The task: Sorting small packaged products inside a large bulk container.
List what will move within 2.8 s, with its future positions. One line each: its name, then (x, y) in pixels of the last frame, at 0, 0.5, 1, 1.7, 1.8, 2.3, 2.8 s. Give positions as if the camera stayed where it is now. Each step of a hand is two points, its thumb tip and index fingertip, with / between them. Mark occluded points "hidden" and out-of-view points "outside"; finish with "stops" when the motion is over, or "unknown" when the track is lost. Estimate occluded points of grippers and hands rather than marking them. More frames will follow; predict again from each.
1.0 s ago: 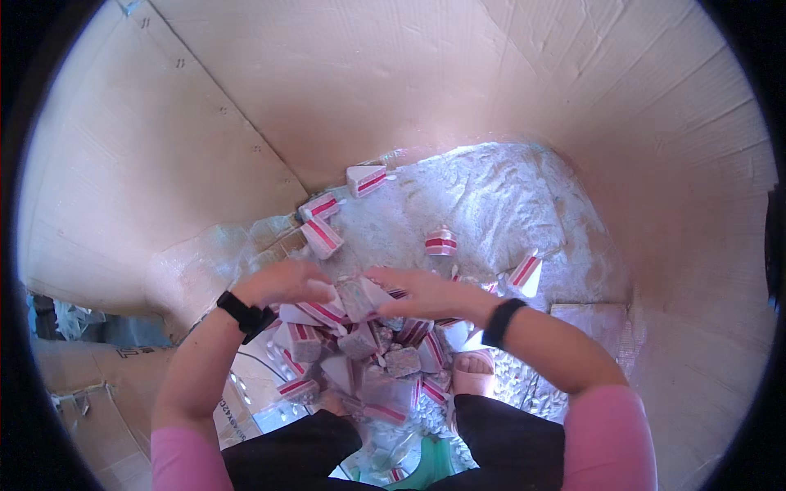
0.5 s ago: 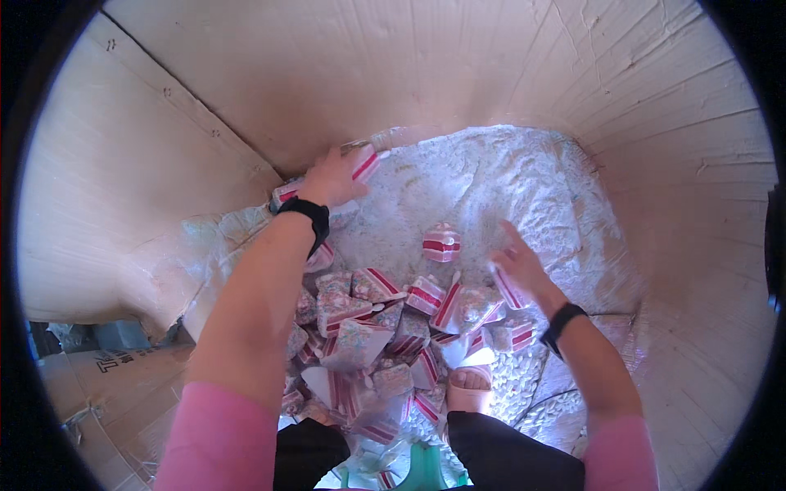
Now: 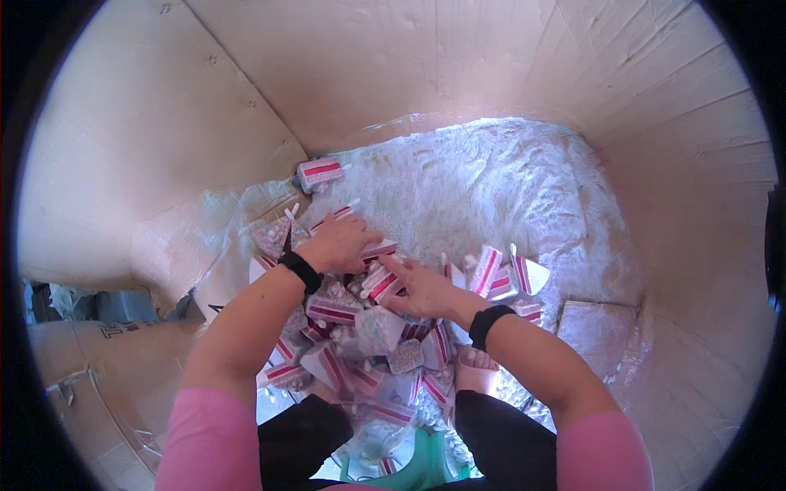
wrapped red-striped cake slice: (378, 249) (360, 241) stops
wrapped red-striped cake slice: (319, 173) (319, 173) (318, 170) (319, 178) (322, 177) (294, 177) (230, 342)
wrapped red-striped cake slice: (528, 274) (460, 217) (455, 215) (425, 231) (425, 237) (439, 213) (526, 235)
left hand: (363, 265)/(375, 241) (271, 277)/(276, 254) (310, 181)/(310, 157) (319, 202)/(303, 183) (321, 198)/(305, 177) (299, 202)/(280, 171) (223, 390)/(202, 328)
right hand: (388, 302)/(388, 259) (501, 265)/(515, 236) (472, 242)/(479, 209) (422, 243)/(429, 209) (421, 250)/(426, 218) (429, 229)/(445, 191) (516, 271)/(533, 191)

